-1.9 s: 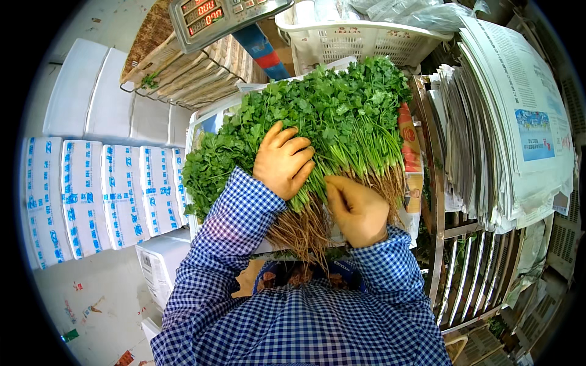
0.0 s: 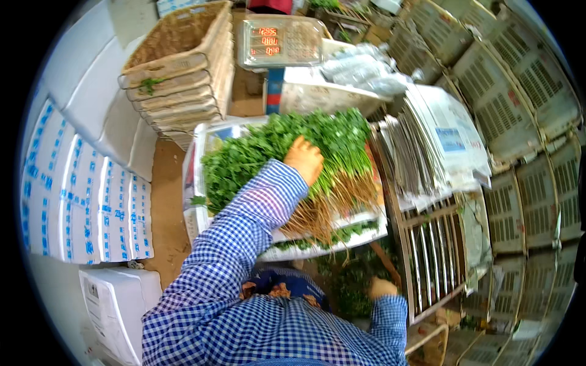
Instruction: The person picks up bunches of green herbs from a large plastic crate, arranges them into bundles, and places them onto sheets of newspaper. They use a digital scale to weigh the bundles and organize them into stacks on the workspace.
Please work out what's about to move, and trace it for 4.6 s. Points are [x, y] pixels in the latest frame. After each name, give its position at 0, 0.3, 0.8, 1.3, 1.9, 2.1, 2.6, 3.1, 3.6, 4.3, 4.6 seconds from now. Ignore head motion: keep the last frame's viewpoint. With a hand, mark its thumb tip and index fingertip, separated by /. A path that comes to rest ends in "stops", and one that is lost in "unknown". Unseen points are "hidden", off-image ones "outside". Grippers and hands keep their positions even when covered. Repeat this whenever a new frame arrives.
left hand: [317, 168]/[314, 160] [339, 188]/[345, 164] [234, 229]/[236, 208] [262, 239]/[272, 221] [348, 297]/[360, 293] [400, 318]/[408, 318] [417, 310]/[424, 309] [416, 310]/[422, 308] [413, 307]/[417, 304] [409, 304]/[411, 301] [413, 309]/[415, 307]
right hand: [366, 286]/[374, 285] [367, 293]/[367, 298] [360, 278]/[361, 278] [352, 290]/[357, 286] outside outside [375, 353]/[381, 361] [376, 354]/[380, 360] [407, 351]/[406, 358] [405, 354]/[403, 357] outside

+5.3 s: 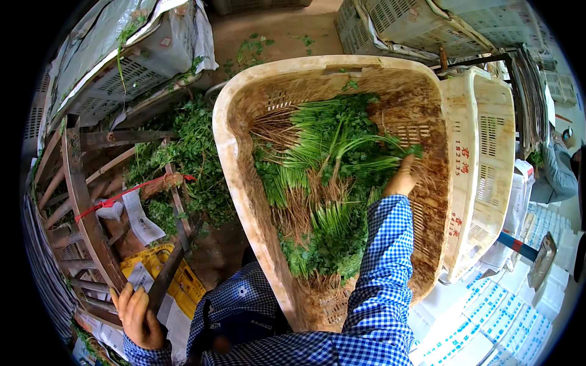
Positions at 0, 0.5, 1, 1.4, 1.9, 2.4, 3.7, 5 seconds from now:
bunch of cilantro with roots: [374, 163] [365, 161] [364, 166] [364, 174] [361, 169] [366, 169] [359, 153] [336, 337]
left hand: [143, 309]/[142, 297] [328, 197]/[335, 174] [313, 153]/[308, 141] [378, 140]/[377, 148] [342, 154]/[322, 141] [342, 124]/[340, 128] [369, 167]/[359, 165] [284, 213]/[295, 187]
right hand: [419, 155]/[413, 168] [398, 153]/[396, 154] [387, 171]/[384, 168] [396, 181]/[379, 185] [394, 178]/[388, 180] [397, 183]/[389, 179] [372, 178]/[380, 169] outside

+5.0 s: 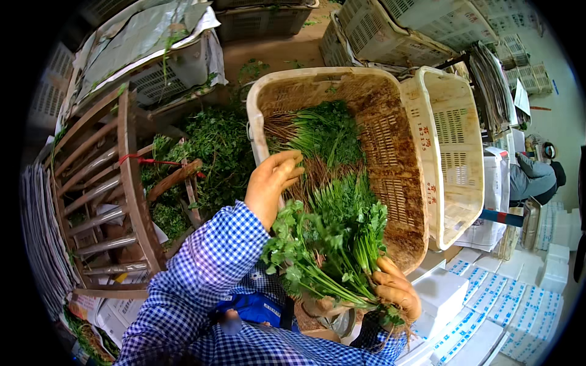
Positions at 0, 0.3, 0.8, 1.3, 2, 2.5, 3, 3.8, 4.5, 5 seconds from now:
bunch of cilantro with roots: [339, 256] [329, 335] outside [147, 350] [71, 299] [71, 299] [87, 273] [86, 268] [91, 280] [87, 288]
left hand: [290, 156]/[295, 151] [292, 195]/[302, 184] [185, 279]/[225, 232] [78, 303]/[78, 293] [106, 355]/[102, 347] [84, 249]/[57, 214] [109, 238]/[87, 212] [108, 236]/[97, 222] [104, 233]/[100, 221] [118, 247]/[103, 227]
right hand: [378, 303]/[378, 289] outside/[389, 361] outside [119, 352]/[97, 299] [96, 329]/[68, 292] [127, 233]/[128, 224] [118, 237]/[124, 193] [79, 220]/[92, 175] [76, 216]/[87, 186] [95, 198]/[99, 163]

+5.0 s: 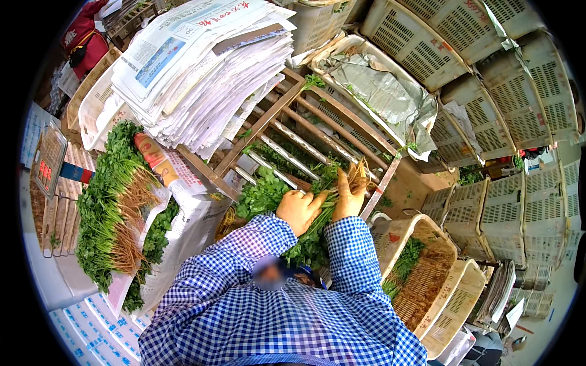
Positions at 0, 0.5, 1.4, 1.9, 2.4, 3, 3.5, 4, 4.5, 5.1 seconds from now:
bunch of cilantro with roots: [319, 215] [315, 216] [314, 216] [359, 218] [371, 238] [326, 231] [374, 240] [403, 241] [321, 156] [309, 185]
loose cilantro sprig: hidden hidden [298, 170] [271, 163] [276, 158] [308, 173] [269, 144] [267, 116] stops
left hand: [320, 210]/[325, 190] [330, 192]/[321, 175] [305, 183]/[302, 182] [270, 155]/[266, 157] [278, 156]/[277, 154] [320, 179]/[320, 176] [261, 137]/[263, 135] [261, 173]/[253, 159] [318, 198]/[336, 204] [308, 210]/[323, 215]
right hand: [341, 175]/[357, 164] [343, 188]/[362, 169] [326, 185]/[330, 173] [414, 225]/[421, 217] [431, 231]/[440, 217] [333, 189]/[337, 177] [429, 215]/[430, 210] [445, 225]/[446, 218] [350, 185]/[353, 178] [314, 262]/[323, 227]

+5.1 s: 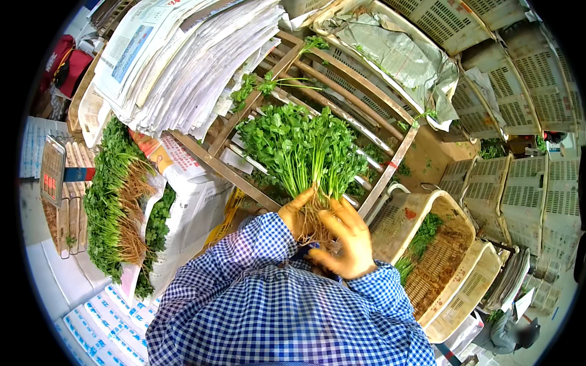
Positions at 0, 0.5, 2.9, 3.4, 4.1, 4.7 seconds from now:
bunch of cilantro with roots: [304, 163] [303, 164] [269, 184] [256, 195] [183, 244] [164, 248]
left hand: [310, 188]/[329, 192] [314, 197]/[323, 197] [272, 226]/[276, 226] [267, 241]/[274, 240] [157, 286]/[187, 253] [112, 230]/[99, 225]
right hand: [314, 248]/[324, 209] [323, 207]/[328, 203] [286, 238]/[265, 225] [256, 256]/[230, 236] [174, 277]/[147, 253] [130, 285]/[116, 236]

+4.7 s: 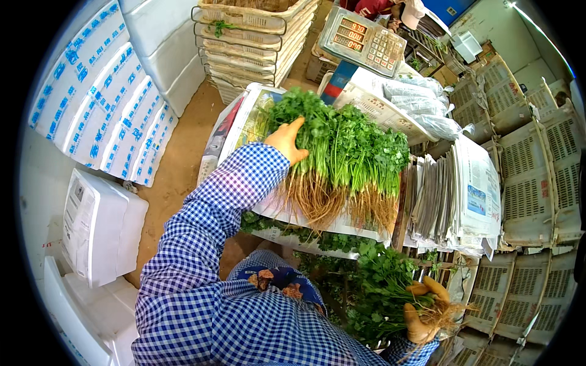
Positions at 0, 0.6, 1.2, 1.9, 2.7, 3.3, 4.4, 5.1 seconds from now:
bunch of cilantro with roots: [392, 293] [426, 286] [276, 145] [271, 139] [267, 146] [267, 146] hidden hidden
left hand: [305, 154]/[297, 120] [345, 316]/[350, 301] [266, 129]/[248, 116] [249, 132]/[241, 123] [211, 109]/[200, 90] [284, 124]/[297, 96] [397, 335]/[408, 339] [396, 339]/[401, 339]
right hand: [404, 305]/[429, 278] [454, 301]/[474, 279] [285, 192]/[283, 163] [292, 224]/[299, 203] [310, 236]/[319, 219] [307, 249]/[318, 232] outside outside

